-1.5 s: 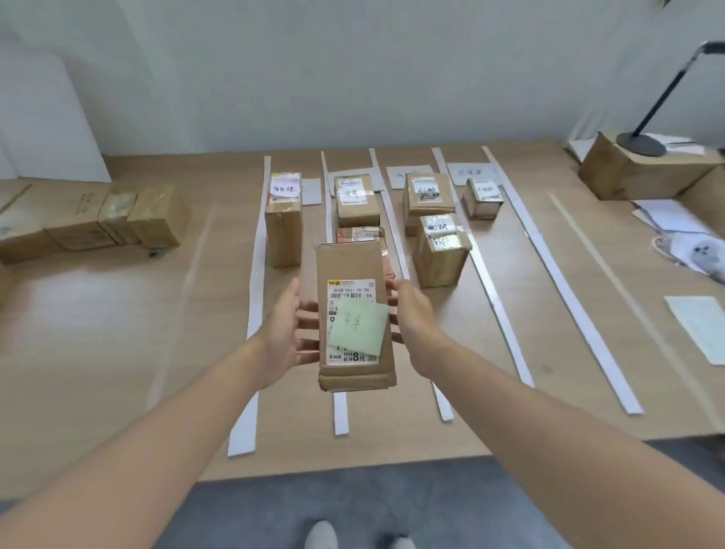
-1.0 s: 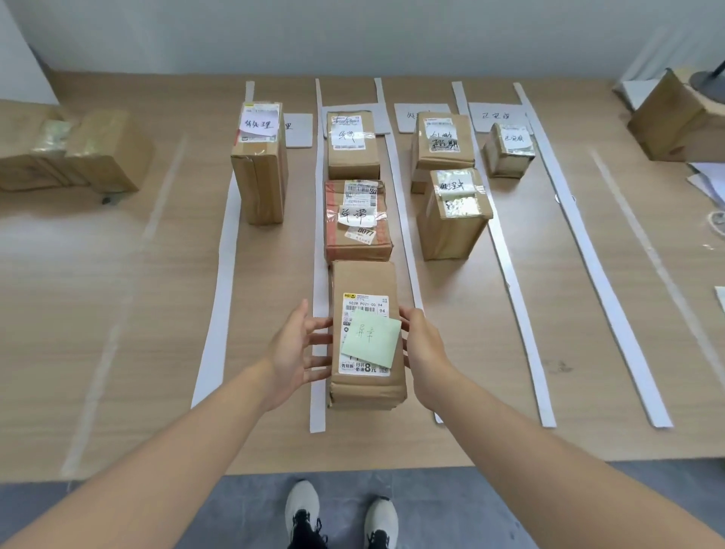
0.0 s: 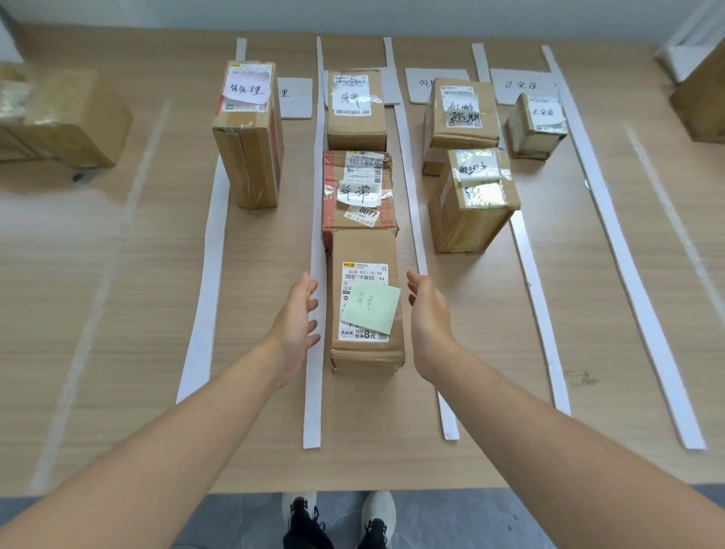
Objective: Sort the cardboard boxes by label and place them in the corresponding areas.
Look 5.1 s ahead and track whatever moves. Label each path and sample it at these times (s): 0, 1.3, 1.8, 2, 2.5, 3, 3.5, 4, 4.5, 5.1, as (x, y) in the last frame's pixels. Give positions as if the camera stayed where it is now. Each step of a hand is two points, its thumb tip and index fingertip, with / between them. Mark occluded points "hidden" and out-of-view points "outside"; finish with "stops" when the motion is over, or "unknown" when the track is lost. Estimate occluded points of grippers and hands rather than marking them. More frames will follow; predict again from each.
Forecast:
left hand: (305, 275)/(314, 280) outside outside outside outside outside outside unknown
right hand: (418, 280)/(404, 275) outside outside outside outside outside outside unknown

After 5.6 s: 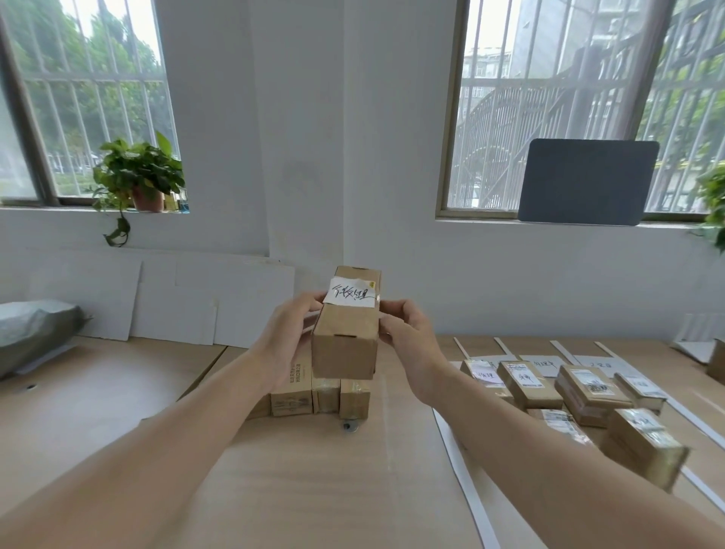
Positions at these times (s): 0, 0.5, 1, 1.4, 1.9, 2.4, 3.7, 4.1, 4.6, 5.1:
narrow cardboard box with white handwritten label: (348, 323) (356, 336) (367, 370) (438, 444) (533, 478) (524, 501) (507, 486) stops
left hand: (321, 308)/(344, 298) (320, 317)/(335, 318) (334, 351)/(355, 351) (410, 412)/(427, 417) (521, 442)/(532, 449) (507, 471)/(522, 477) (420, 444)/(427, 447) (264, 473)/(282, 469) (89, 493)/(120, 491) (80, 466)/(97, 469)
right hand: (373, 322)/(373, 312) (388, 343)/(380, 314) (407, 366)/(391, 350) (480, 445)/(462, 422) (586, 463)/(568, 450) (564, 475)/(547, 471) (499, 440)/(478, 435) (371, 447)/(348, 447) (229, 463)/(212, 466) (193, 438)/(186, 440)

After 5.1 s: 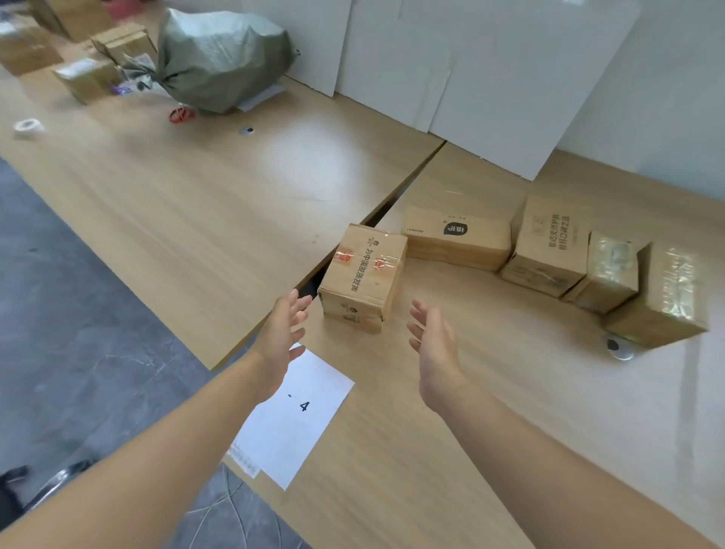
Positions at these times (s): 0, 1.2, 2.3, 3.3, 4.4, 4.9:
wide cardboard box with red print and green sticky note: (364, 276) (496, 176) hidden hidden hidden hidden
left hand: (293, 293)/(310, 293) (416, 129)/(434, 169) unknown
right hand: (424, 309)/(410, 300) (576, 210)/(537, 208) unknown

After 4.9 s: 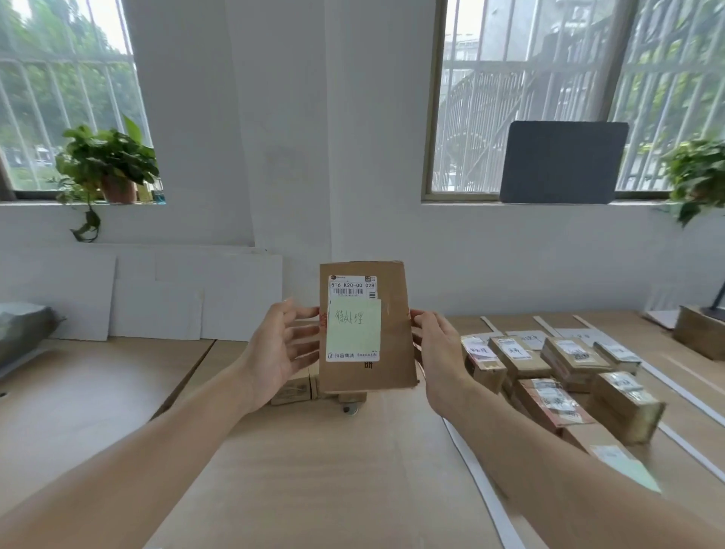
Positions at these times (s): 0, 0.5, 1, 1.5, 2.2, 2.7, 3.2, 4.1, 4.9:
wide cardboard box with red print and green sticky note: (366, 327) (456, 402) (589, 492) outside outside (565, 542) (561, 532) stops
left hand: (294, 304)/(321, 315) (393, 352)/(411, 375) (535, 449)/(554, 474) (581, 518)/(604, 539) (534, 532)/(555, 543) (526, 519)/(544, 524) (502, 488)/(509, 488) (309, 418)/(324, 422) (331, 368)/(339, 373)
right hand: (420, 322)/(404, 319) (511, 400)/(492, 391) (678, 492)/(645, 472) outside/(690, 531) (639, 544)/(616, 535) (614, 523)/(592, 514) (605, 473)/(585, 467) (400, 400)/(389, 395) (367, 367)/(373, 366)

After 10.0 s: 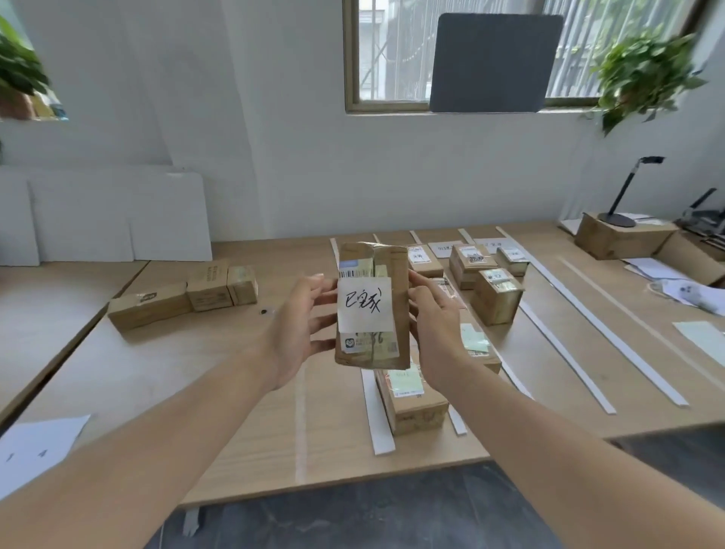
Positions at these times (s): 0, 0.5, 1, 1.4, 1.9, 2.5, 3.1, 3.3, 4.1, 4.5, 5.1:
tape-covered cardboard box with white handwritten label: (373, 306) (500, 330) (651, 318) (613, 279) (568, 273) (550, 270) (576, 255) (576, 255) hidden hidden hidden
left hand: (321, 277)/(353, 285) (458, 298)/(484, 311) (620, 294)/(631, 304) (589, 270)/(603, 272) (550, 269)/(557, 270) (537, 267)/(546, 268) (541, 238)/(529, 243) (536, 222)/(518, 226) (316, 275)/(309, 273) (238, 285)/(246, 285) (212, 274)/(223, 276)
right hand: (410, 298)/(396, 275) (539, 325)/(529, 307) (684, 318)/(668, 302) (634, 280)/(622, 271) (580, 276)/(570, 270) (560, 268)/(551, 268) (574, 240)/(564, 237) (568, 223)/(554, 219) (381, 257)/(367, 250) (304, 273)/(293, 270) (254, 280)/(251, 277)

